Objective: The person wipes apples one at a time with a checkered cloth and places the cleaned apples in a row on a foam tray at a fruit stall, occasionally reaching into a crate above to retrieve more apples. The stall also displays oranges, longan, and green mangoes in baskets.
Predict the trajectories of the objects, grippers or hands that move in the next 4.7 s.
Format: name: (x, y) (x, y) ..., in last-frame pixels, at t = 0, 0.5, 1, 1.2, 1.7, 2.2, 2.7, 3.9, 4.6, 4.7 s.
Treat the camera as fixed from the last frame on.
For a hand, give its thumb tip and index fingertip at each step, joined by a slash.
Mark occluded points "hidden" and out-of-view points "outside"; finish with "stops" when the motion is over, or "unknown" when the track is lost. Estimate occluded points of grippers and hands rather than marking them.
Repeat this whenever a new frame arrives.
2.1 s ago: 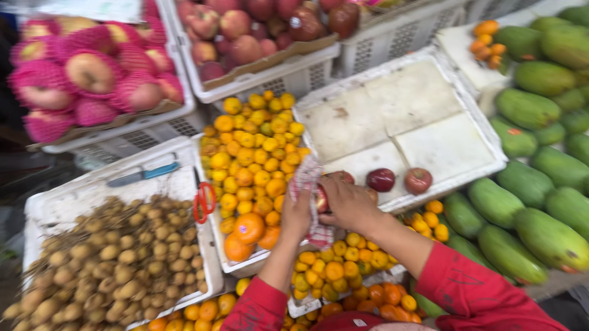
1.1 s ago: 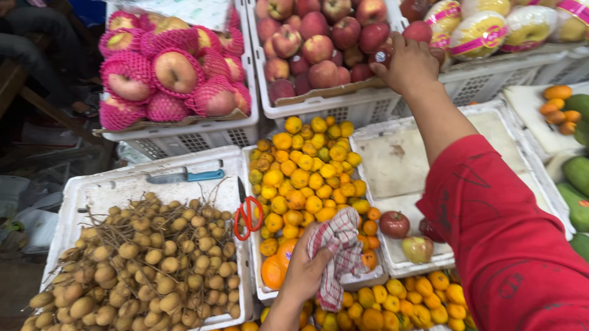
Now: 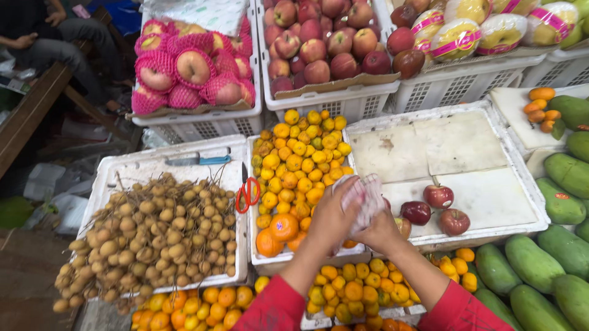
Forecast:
red and white checkered cloth: (364, 200) (355, 215) (366, 204) (345, 207) (360, 216) (353, 206) (333, 196) (335, 211) (317, 222) (314, 200)
brownish red apple with sticker: (379, 144) (361, 214) (360, 216) (360, 216) (359, 217) (358, 218) (350, 216) (480, 217) stops
round red apple: (375, 63) (375, 63) (375, 63) (375, 63) (375, 63) (375, 63) (375, 63) (375, 63) (392, 76) (383, 119)
left hand: (354, 198)/(344, 175) (352, 195)/(356, 187) (364, 210)/(356, 192) (356, 200)/(351, 187) (362, 217)/(347, 189) (365, 209)/(352, 190) (341, 192)/(342, 189) (334, 205)/(334, 189) (314, 207)/(316, 192) (315, 192)/(313, 176)
right hand: (345, 233)/(351, 197) (354, 236)/(364, 196) (350, 238)/(356, 212) (351, 235)/(360, 202) (354, 236)/(363, 209) (354, 233)/(365, 208) (332, 246)/(362, 199) (451, 156)/(474, 133) (394, 79)/(401, 68) (380, 128)/(382, 109)

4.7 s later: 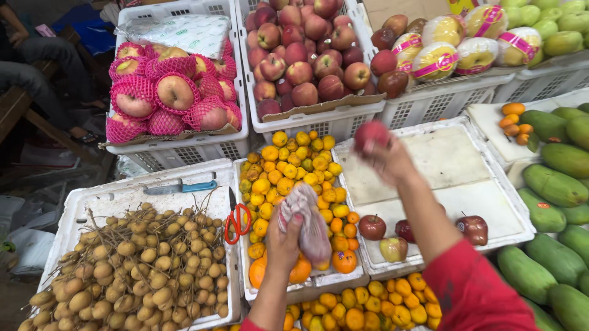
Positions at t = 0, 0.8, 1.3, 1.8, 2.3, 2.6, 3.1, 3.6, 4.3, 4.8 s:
red and white checkered cloth: (307, 223) (347, 230) (358, 221) (352, 229) (329, 226) (365, 235) (340, 227) (334, 233) (334, 214) (333, 213)
round red apple: (371, 138) (358, 233) (361, 235) (365, 237) (348, 236) (351, 235) (355, 233) (352, 234) (349, 231) (353, 229)
left hand: (309, 216)/(304, 199) (341, 207)/(352, 211) (360, 226)/(349, 207) (358, 221)/(347, 215) (323, 201)/(331, 199) (353, 228)/(348, 212) (343, 212)/(339, 212) (329, 208)/(333, 206) (338, 212)/(336, 207) (345, 212)/(340, 205)
right hand: (367, 146)/(367, 127) (350, 251)/(355, 218) (350, 248)/(363, 216) (350, 248)/(359, 218) (344, 259)/(350, 223) (350, 243)/(354, 212) (347, 252)/(354, 216) (346, 248)/(356, 219) (340, 250)/(347, 210) (347, 252)/(358, 209)

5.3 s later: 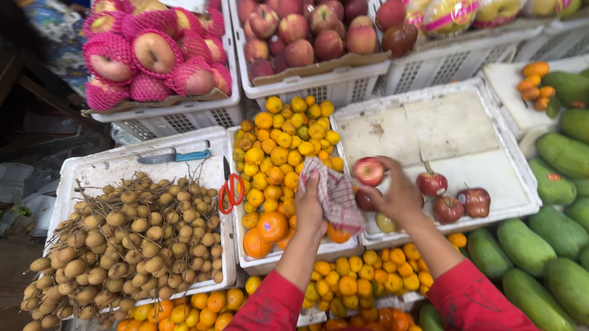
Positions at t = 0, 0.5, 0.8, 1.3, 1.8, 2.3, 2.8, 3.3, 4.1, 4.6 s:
red and white checkered cloth: (333, 195) (313, 218) (308, 227) (323, 186) (346, 176) (336, 187) (348, 207) (335, 188) (339, 204) (326, 200)
round red apple: (369, 171) (390, 183) stops
red streaked apple: (329, 44) (329, 44) (331, 43) (343, 119) (356, 203) (351, 200) (357, 207) (346, 208) (354, 212) (359, 215)
left hand: (313, 173)/(317, 165) (286, 196)/(301, 187) (281, 205)/(297, 196) (326, 188)/(315, 164) (354, 179)/(345, 170) (334, 178)/(331, 170) (347, 195)/(342, 183) (337, 189)/(335, 180) (361, 221)/(362, 193) (337, 176)/(332, 169)
right hand: (365, 191)/(382, 161) (373, 88)/(383, 73) (332, 60)/(345, 25) (326, 207)/(327, 167) (344, 213)/(356, 179) (342, 217)/(353, 173) (343, 223)/(355, 177) (337, 224)/(351, 183) (347, 210)/(346, 185) (352, 237)/(353, 192)

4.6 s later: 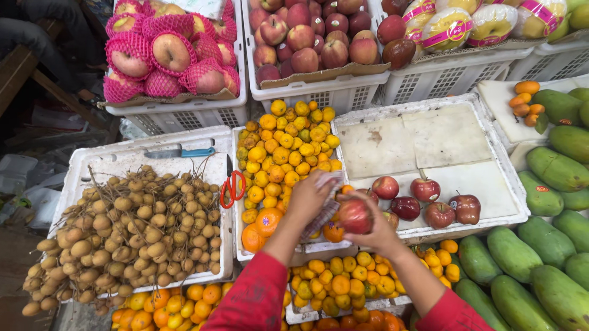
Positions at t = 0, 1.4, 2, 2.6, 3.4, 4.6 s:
red and white checkered cloth: (324, 202) (325, 198) (315, 204) (299, 194) (338, 196) (328, 187)
red streaked apple: (355, 216) (405, 164) hidden hidden (402, 173) (402, 173)
red and yellow apple with sticker: hidden hidden hidden (335, 50) (352, 194) (343, 200)
left hand: (335, 179)/(331, 173) (325, 181)/(323, 172) (315, 224)/(310, 182) (288, 174)/(291, 157) (351, 175)/(359, 178) (327, 172)/(334, 168)
right hand: (347, 239)/(351, 196) (389, 177)/(411, 152) (323, 44)/(330, 29) (360, 37)/(345, 41) (345, 212)/(351, 180) (341, 217)/(350, 184)

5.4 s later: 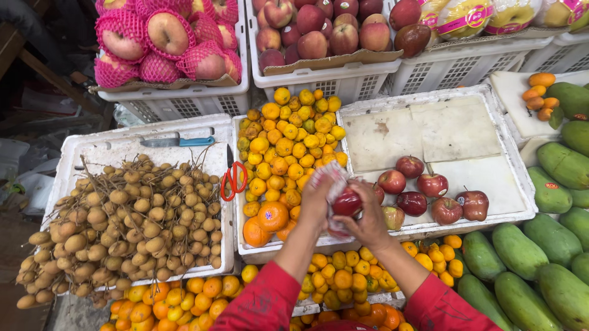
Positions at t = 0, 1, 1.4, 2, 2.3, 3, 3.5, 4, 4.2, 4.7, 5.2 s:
red and white checkered cloth: (329, 188) (320, 176) (322, 193) (318, 184) (325, 193) (339, 190) (307, 186) (304, 207) (297, 209) (333, 184) (347, 195)
red and yellow apple with sticker: (346, 202) (344, 199) (341, 206) (333, 205) (342, 195) (359, 177) (369, 165) stops
left hand: (330, 177)/(338, 172) (322, 159)/(322, 154) (332, 187)/(335, 168) (318, 176)/(318, 168) (324, 176)/(323, 166) (337, 176)/(329, 166) (292, 172)/(296, 169) (296, 201)/(300, 196) (290, 202)/(293, 195) (342, 175)/(346, 155) (349, 183)/(332, 157)
right hand: (338, 220)/(356, 189) (345, 215)/(346, 183) (331, 221)/(335, 184) (319, 213)/(336, 169) (325, 211)/(336, 171) (337, 209)/(347, 171) (370, 169)/(377, 146) (351, 48)/(372, 20) (359, 37)/(378, 20) (328, 213)/(334, 177) (335, 212)/(345, 176)

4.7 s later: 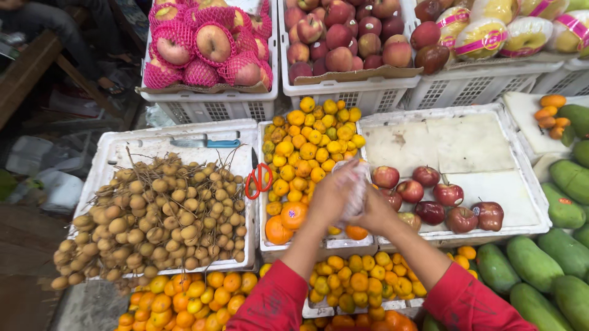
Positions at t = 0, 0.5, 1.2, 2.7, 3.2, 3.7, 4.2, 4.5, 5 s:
red and white checkered cloth: (352, 188) (364, 201) (328, 192) (332, 195) (377, 202) (369, 202) (351, 210) (359, 232) (339, 208)
pale red and green apple: hidden hidden (350, 205) (363, 207) (365, 209) (366, 211) (368, 213) (371, 217) (408, 160)
left hand: (362, 181)/(366, 162) (367, 190)/(351, 165) (330, 187)/(334, 175) (333, 176)/(334, 176) (375, 202)/(372, 184) (374, 209)/(364, 184) (360, 193)/(364, 186) (356, 207)/(363, 191) (328, 182)/(323, 170)
right hand: (343, 219)/(350, 185) (352, 218)/(362, 183) (338, 223)/(347, 187) (349, 231)/(357, 191) (354, 232)/(366, 199) (365, 220)/(371, 189) (359, 232)/(365, 176) (362, 241)/(353, 184) (398, 177)/(411, 141)

